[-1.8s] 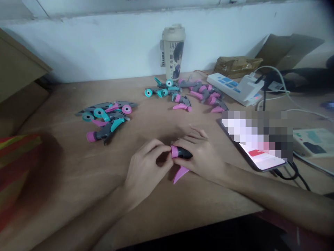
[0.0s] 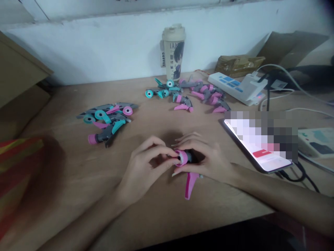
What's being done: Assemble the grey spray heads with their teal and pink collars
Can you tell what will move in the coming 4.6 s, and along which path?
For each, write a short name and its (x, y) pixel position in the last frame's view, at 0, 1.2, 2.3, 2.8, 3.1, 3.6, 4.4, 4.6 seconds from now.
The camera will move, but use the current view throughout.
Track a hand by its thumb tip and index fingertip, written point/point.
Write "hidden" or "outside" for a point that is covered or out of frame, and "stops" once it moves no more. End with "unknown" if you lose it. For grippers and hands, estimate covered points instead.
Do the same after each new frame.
grey spray head with pink collar: (188, 162) (185, 155) (183, 157) (170, 148) (96, 115) (97, 123) (98, 134) (98, 134)
grey spray head with pink collar: (184, 102) (184, 102) (184, 102) (184, 102) (184, 102) (184, 102) (179, 138) (175, 145)
left hand: (176, 160)/(178, 159) (166, 156)/(174, 154) (177, 155)/(178, 159) (163, 143)/(164, 142) (95, 107)/(102, 116) (99, 120)/(97, 116) (161, 145)/(164, 141) (164, 146)/(162, 144)
right hand: (176, 174)/(176, 153) (177, 165)/(173, 144) (171, 169)/(172, 150) (173, 171)/(174, 132) (181, 146)/(183, 129) (188, 118)/(190, 110) (173, 140)/(171, 131) (169, 150)/(165, 139)

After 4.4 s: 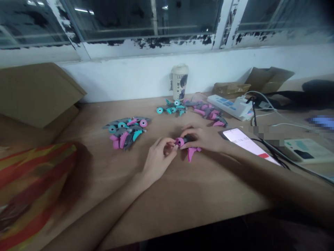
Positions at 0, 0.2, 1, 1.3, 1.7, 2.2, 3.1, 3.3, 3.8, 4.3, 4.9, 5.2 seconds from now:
grey spray head with pink collar: (188, 145) (185, 149) (188, 154) (187, 153) (186, 153) (193, 142) (188, 150) (188, 150) (188, 151) (187, 150) (181, 146) (136, 130)
white ring washer: hidden hidden hidden hidden hidden (169, 138) (180, 146) (181, 147) hidden hidden hidden hidden
left hand: (175, 148)/(176, 146) (177, 149)/(175, 147) (183, 156)/(180, 149) (182, 153)/(179, 147) (176, 151)/(178, 151) (166, 139)/(168, 142) (178, 150)/(178, 148) (178, 150)/(180, 147) (180, 151)/(179, 151) (178, 149)/(179, 153) (176, 146)/(174, 143) (139, 125)/(134, 125)
right hand: (183, 145)/(181, 139) (182, 152)/(178, 144) (181, 158)/(178, 149) (180, 155)/(179, 148) (180, 154)/(178, 145) (186, 144)/(184, 137) (184, 153)/(178, 142) (184, 154)/(178, 142) (183, 154)/(179, 144) (183, 153)/(179, 143) (181, 153)/(184, 126) (182, 148)/(184, 136)

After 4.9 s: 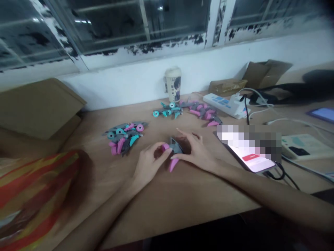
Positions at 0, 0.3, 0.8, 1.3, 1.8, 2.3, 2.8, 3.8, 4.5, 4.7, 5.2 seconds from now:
grey spray head with pink collar: (173, 150) (130, 136) (138, 140) stops
grey spray head with teal collar: (160, 113) (160, 113) (160, 113) (152, 109) (179, 153) (179, 154) (178, 157) (179, 154) (177, 151) stops
left hand: (169, 150)/(167, 147) (133, 132)/(129, 131) (148, 117)/(145, 114) (155, 111)/(152, 109) (177, 150)/(176, 159) (176, 160)/(177, 162) (177, 160)/(176, 164) (168, 157)/(168, 161) (171, 151)/(169, 156) (171, 152)/(170, 152) (173, 155)/(175, 153)
right hand: (174, 157)/(176, 130) (175, 151)/(177, 139) (174, 151)/(178, 144) (176, 150)/(180, 141) (173, 163)/(170, 146) (174, 163)/(173, 155) (175, 163)/(171, 156) (174, 159)/(174, 154) (174, 160)/(174, 151) stops

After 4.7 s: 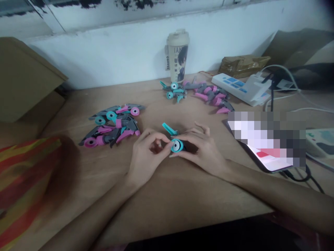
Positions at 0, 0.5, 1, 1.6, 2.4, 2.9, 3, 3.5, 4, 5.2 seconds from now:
grey spray head with teal collar: (178, 143) (179, 143) (179, 143) (181, 140) (137, 110) (101, 116) (104, 117) (116, 120) stops
grey spray head with teal collar: (172, 86) (172, 86) (172, 86) (172, 86) (172, 86) (172, 86) (172, 86) (166, 82) (159, 103) (145, 119)
grey spray head with teal collar: hidden hidden hidden hidden hidden hidden hidden hidden (169, 83) (188, 147)
left hand: (171, 145)/(169, 145) (173, 148)/(176, 146) (174, 149)/(173, 149) (175, 150)/(177, 149) (138, 119)/(134, 113) (110, 113)/(107, 111) (121, 101)/(114, 95) (181, 84)/(177, 79) (184, 81)/(179, 80) (183, 145)/(185, 146)
right hand: (174, 154)/(175, 143) (174, 152)/(174, 141) (175, 152)/(172, 141) (178, 146)/(175, 137) (177, 144)/(180, 125) (175, 143)/(179, 133) (175, 143)/(179, 133) (174, 144)/(176, 136) (179, 135)/(188, 111) (178, 149)/(176, 138)

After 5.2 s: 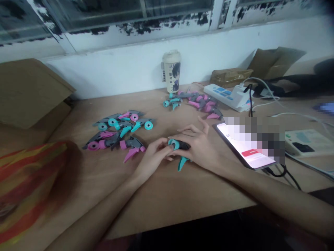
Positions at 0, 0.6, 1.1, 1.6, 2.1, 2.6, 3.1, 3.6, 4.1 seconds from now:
grey spray head with teal collar: (180, 149) (181, 158) (181, 155) (179, 158) (179, 157) (179, 156) stops
left hand: (175, 146)/(177, 148) (176, 155)/(175, 154) (176, 153)/(175, 152) (174, 154)/(175, 154) (174, 155)/(174, 154) (173, 151)/(172, 155) (178, 152)/(179, 153) (176, 154)/(178, 157) (175, 151)/(178, 153)
right hand: (171, 151)/(170, 141) (171, 163)/(165, 149) (172, 158)/(166, 146) (171, 162)/(167, 150) (171, 161)/(166, 149) (171, 161)/(167, 148) (172, 154)/(168, 145) (174, 156)/(164, 148) (173, 153)/(168, 146)

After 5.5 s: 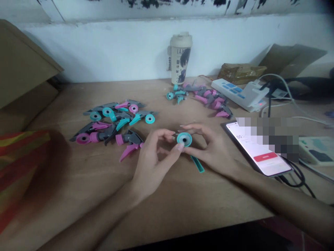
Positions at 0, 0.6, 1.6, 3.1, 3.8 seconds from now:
grey spray head with teal collar: (188, 144) (185, 153) (182, 161) (179, 150) (181, 151)
white ring washer: (184, 140) (179, 145) (183, 159) (181, 150) (207, 135)
left hand: (179, 147)/(176, 136) (190, 159)/(184, 149) (185, 164)/(179, 152) (180, 151)/(170, 152) (189, 159)/(175, 150)
right hand: (181, 149)/(183, 131) (182, 157)/(173, 137) (186, 170)/(174, 150) (186, 151)/(194, 150) (212, 137)/(219, 147)

